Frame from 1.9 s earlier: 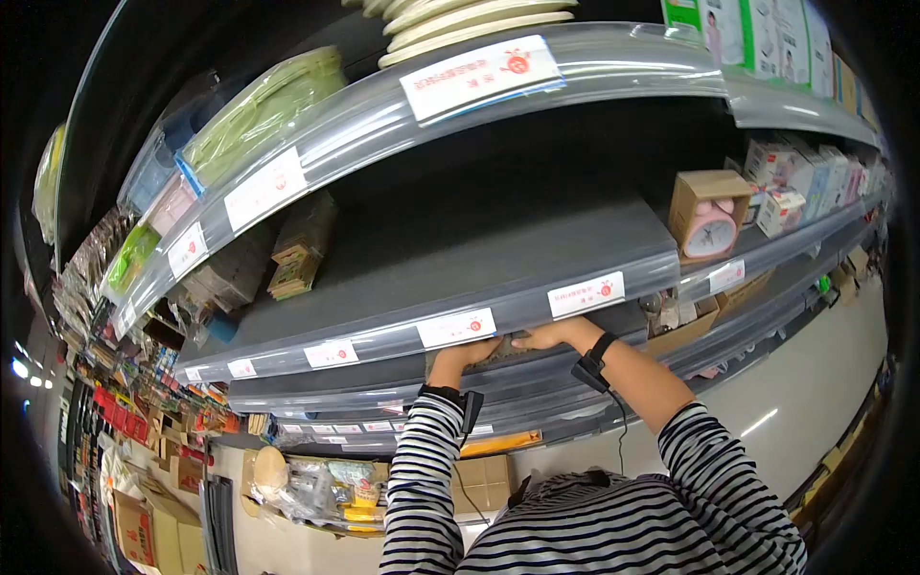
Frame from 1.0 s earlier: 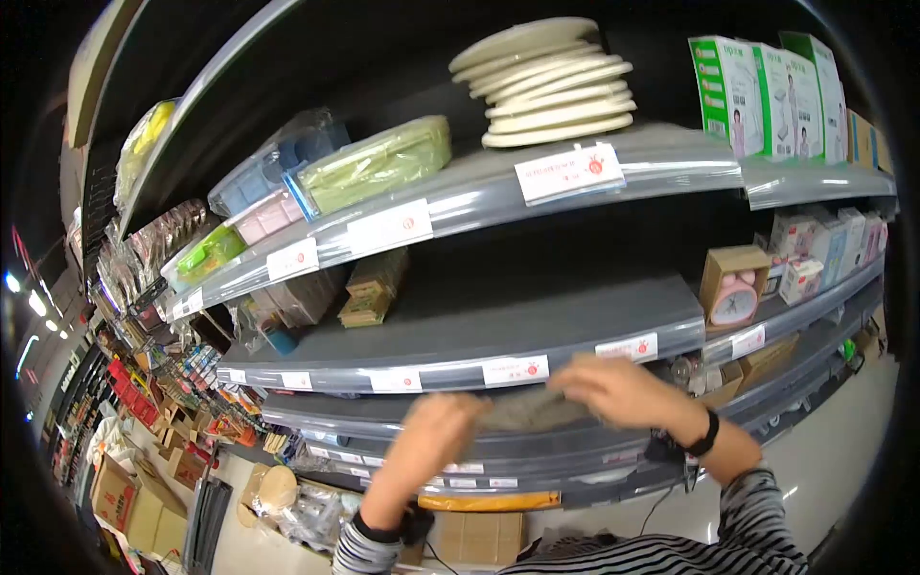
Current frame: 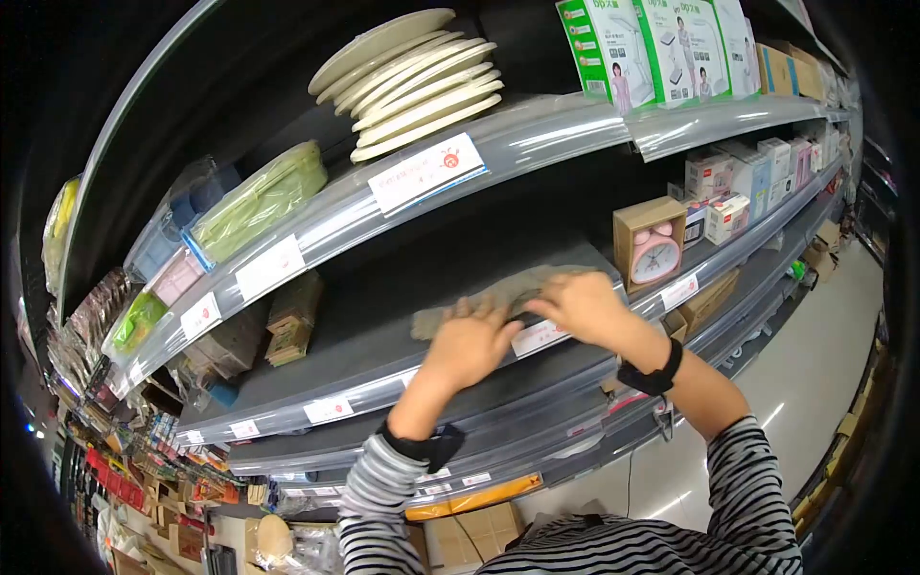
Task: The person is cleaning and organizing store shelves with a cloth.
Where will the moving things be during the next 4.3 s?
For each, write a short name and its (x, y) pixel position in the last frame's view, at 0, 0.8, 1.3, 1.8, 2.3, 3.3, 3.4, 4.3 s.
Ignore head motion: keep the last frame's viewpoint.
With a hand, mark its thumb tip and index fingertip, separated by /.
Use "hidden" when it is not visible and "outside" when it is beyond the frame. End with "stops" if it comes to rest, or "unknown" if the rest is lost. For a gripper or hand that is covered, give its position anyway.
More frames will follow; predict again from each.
grey cleaning cloth: (499, 296) (395, 334) (441, 294) (544, 270) (512, 262) hidden hidden hidden
left hand: (514, 325)/(504, 298) (351, 359)/(367, 353) (427, 317)/(421, 312) (520, 311)/(531, 287) (520, 262)/(507, 257) (481, 240)/(466, 225) (481, 244)/(465, 226) unknown
right hand: (534, 306)/(547, 296) (396, 382)/(419, 362) (443, 308)/(479, 306) (566, 280)/(576, 266) (538, 255)/(547, 246) unknown

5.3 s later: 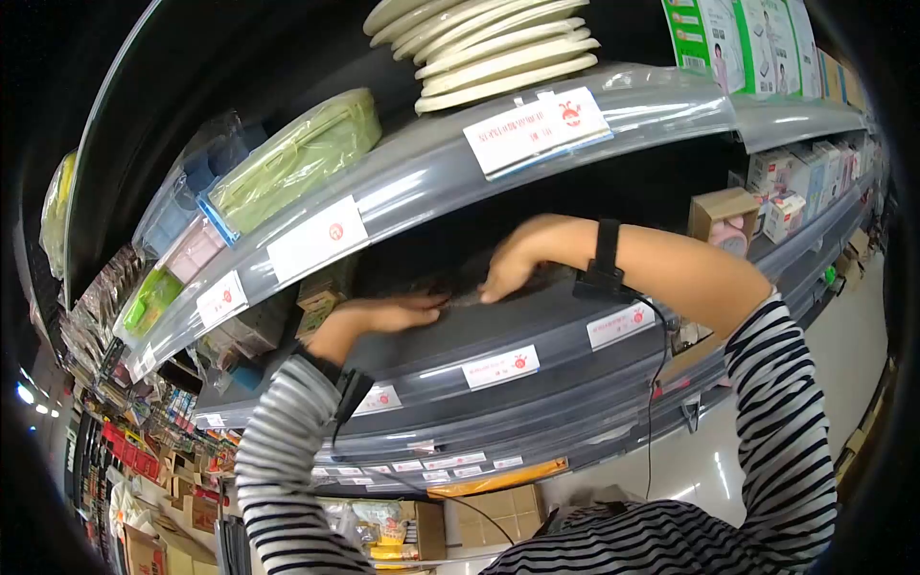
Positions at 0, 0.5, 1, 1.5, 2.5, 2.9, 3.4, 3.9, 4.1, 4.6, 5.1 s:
grey cleaning cloth: (454, 289) (418, 299) hidden hidden (663, 424) (742, 444) (810, 418) (766, 413) (778, 423) (789, 433) (777, 418)
pack of white plates with pink label: (400, 10) (400, 10) (400, 10) (400, 10) (400, 10) outside outside outside outside outside outside
left hand: (440, 314)/(449, 291) (409, 318)/(411, 308) (397, 254)/(390, 225) (387, 266)/(390, 238) (468, 190)/(473, 162) outside (644, 23)/outside (727, 40)/outside outside outside (594, 55)/(655, 1)
right hand: (487, 295)/(492, 280) (444, 330)/(457, 303) (440, 259)/(442, 242) (454, 261)/(452, 246) (705, 317)/(707, 315) (764, 428)/(759, 418) (814, 413)/(816, 399) (793, 388)/(785, 378) (803, 390)/(791, 386) (811, 408)/(801, 407) (796, 390)/(786, 386)

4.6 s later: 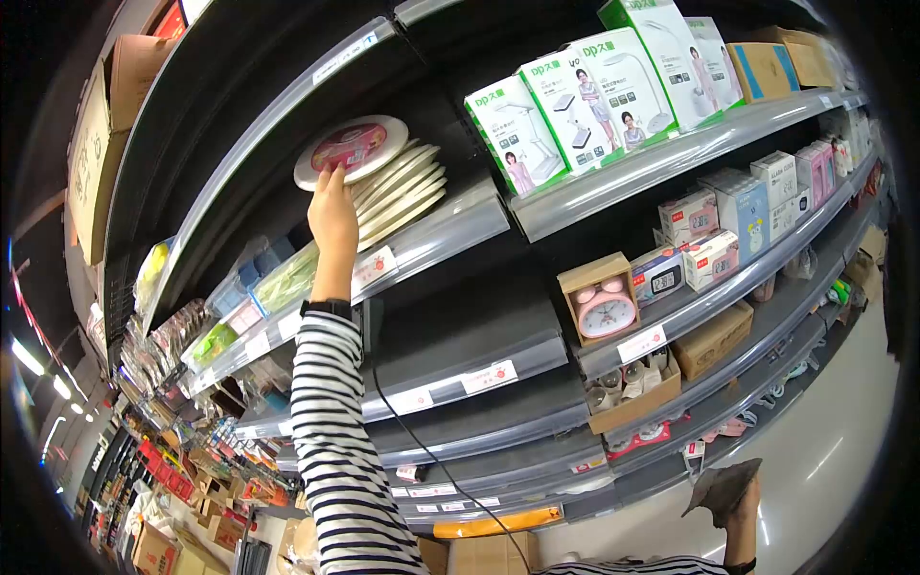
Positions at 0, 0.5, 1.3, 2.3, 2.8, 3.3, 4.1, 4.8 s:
grey cleaning cloth: (722, 489) (692, 473) (667, 484) (620, 510) (591, 533) (587, 532) (489, 452) (413, 445)
pack of white plates with pink label: (351, 151) (374, 181) (347, 149) (355, 166) (355, 166) (355, 166) hidden hidden
left hand: (345, 180)/(340, 161) (350, 249)/(355, 217) (318, 172)/(310, 161) (587, 522)/(584, 495) (576, 540)/(564, 538) (546, 536)/(545, 531) (439, 452)/(440, 446) (399, 448)/(392, 439)
right hand: (753, 462)/(742, 460) (717, 444)/(706, 439) (692, 452)/(683, 449) (613, 489)/(622, 481) (607, 506)/(614, 505) (645, 513)/(648, 505) (556, 414)/(553, 409) (433, 458)/(426, 435)

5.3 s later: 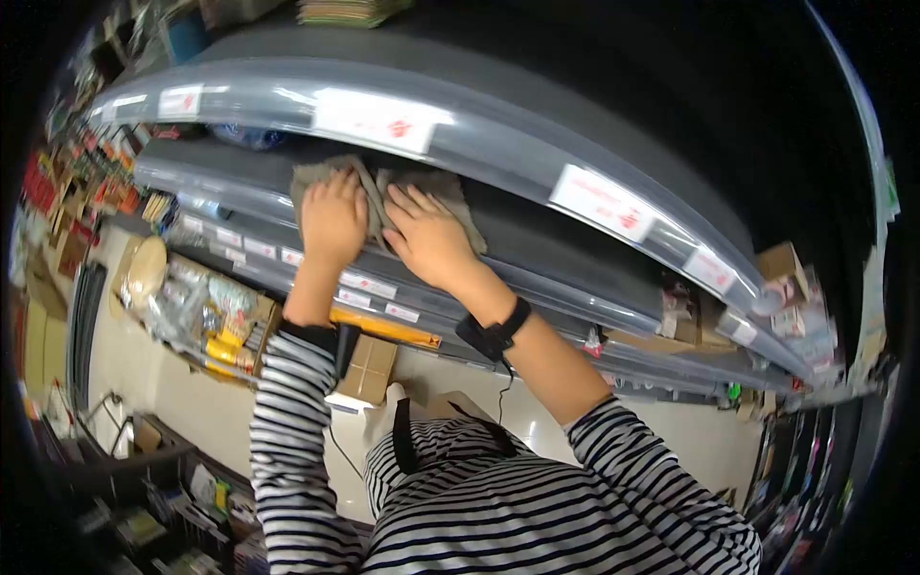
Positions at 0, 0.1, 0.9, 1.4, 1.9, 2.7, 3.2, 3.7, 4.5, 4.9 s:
grey cleaning cloth: (378, 204) (420, 212) (598, 259) (423, 163) (462, 179) (576, 212) hidden hidden (421, 166) (420, 206)
left hand: (360, 187)/(355, 170) (401, 201)/(392, 181) (595, 261)/(586, 240) (412, 168)/(410, 143) (451, 160)/(441, 133) (600, 198)/(591, 179) (509, 126)/(508, 114) (456, 116)/(450, 105) (414, 188)/(401, 158) (412, 217)/(413, 206)
right hand: (391, 229)/(393, 198) (434, 239)/(436, 208) (604, 274)/(607, 252) (429, 179)/(446, 146) (478, 187)/(480, 157) (633, 229)/(636, 211) (562, 170)/(563, 153) (485, 125)/(486, 111) (439, 169)/(426, 144) (445, 229)/(452, 225)

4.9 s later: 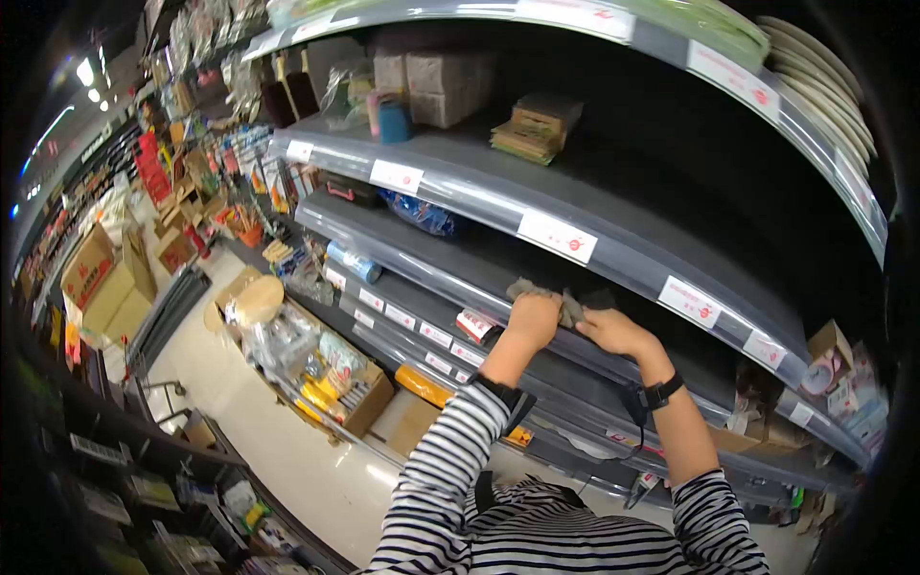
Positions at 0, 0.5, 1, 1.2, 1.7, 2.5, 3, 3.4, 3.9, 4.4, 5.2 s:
grey cleaning cloth: (561, 303) (580, 318) (582, 318) (582, 318) (580, 317) (467, 258) (459, 253) (545, 299) (706, 379) (716, 488) (658, 512)
left hand: (554, 311)/(555, 303) (563, 324)/(563, 308) (562, 325)/(562, 310) (562, 326)/(562, 310) (561, 327)/(561, 310) (452, 255)/(450, 241) (448, 250)/(442, 236) (526, 303)/(522, 292) (696, 397)/(698, 377) (716, 465)/(716, 456) (637, 508)/(636, 498)
right hand: (579, 322)/(582, 321) (586, 339)/(593, 336) (587, 336)/(589, 329) (587, 337)/(589, 329) (586, 339)/(589, 327) (471, 268)/(479, 254) (470, 260)/(471, 252) (546, 320)/(547, 322) (713, 397)/(715, 397) (735, 469)/(733, 467) (666, 497)/(656, 488)

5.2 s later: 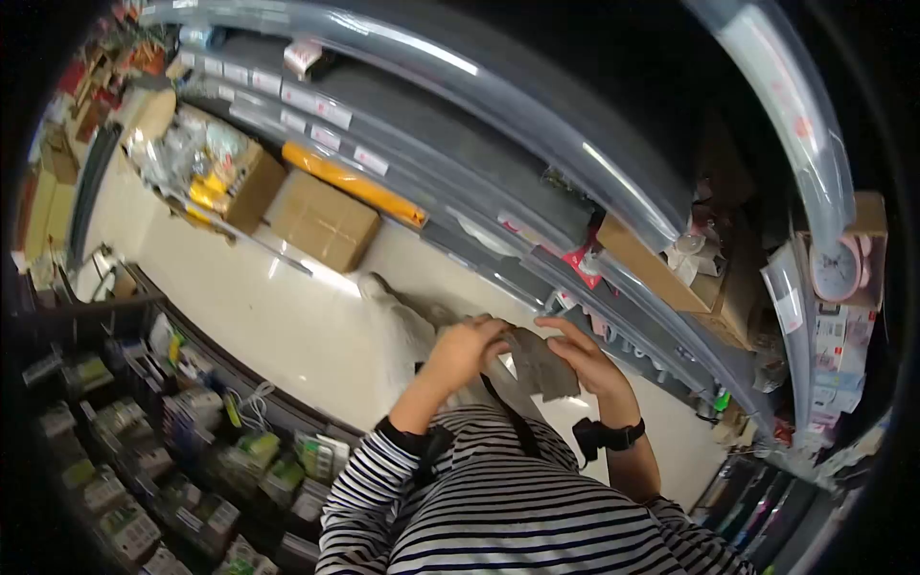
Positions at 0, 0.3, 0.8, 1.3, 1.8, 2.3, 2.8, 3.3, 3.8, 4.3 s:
grey cleaning cloth: (538, 364) (491, 328) (464, 304) (420, 324) (344, 313) (217, 330) (209, 281) (217, 193) (248, 192) (241, 265)
left hand: (505, 345)/(507, 327) (454, 323)/(445, 326) (452, 316)/(442, 320) (403, 332)/(396, 327) (301, 324)/(298, 314) (182, 338)/(179, 333) (179, 292)/(177, 286) (185, 202)/(180, 204) (215, 173)/(217, 172) (225, 226)/(231, 220)
right hand: (553, 342)/(542, 319) (554, 301)/(521, 292) (504, 310)/(500, 291) (470, 314)/(455, 304) (390, 322)/(382, 280) (256, 321)/(254, 308) (247, 274)/(252, 261) (251, 199)/(263, 191) (282, 218)/(294, 208) (262, 315)/(270, 304)

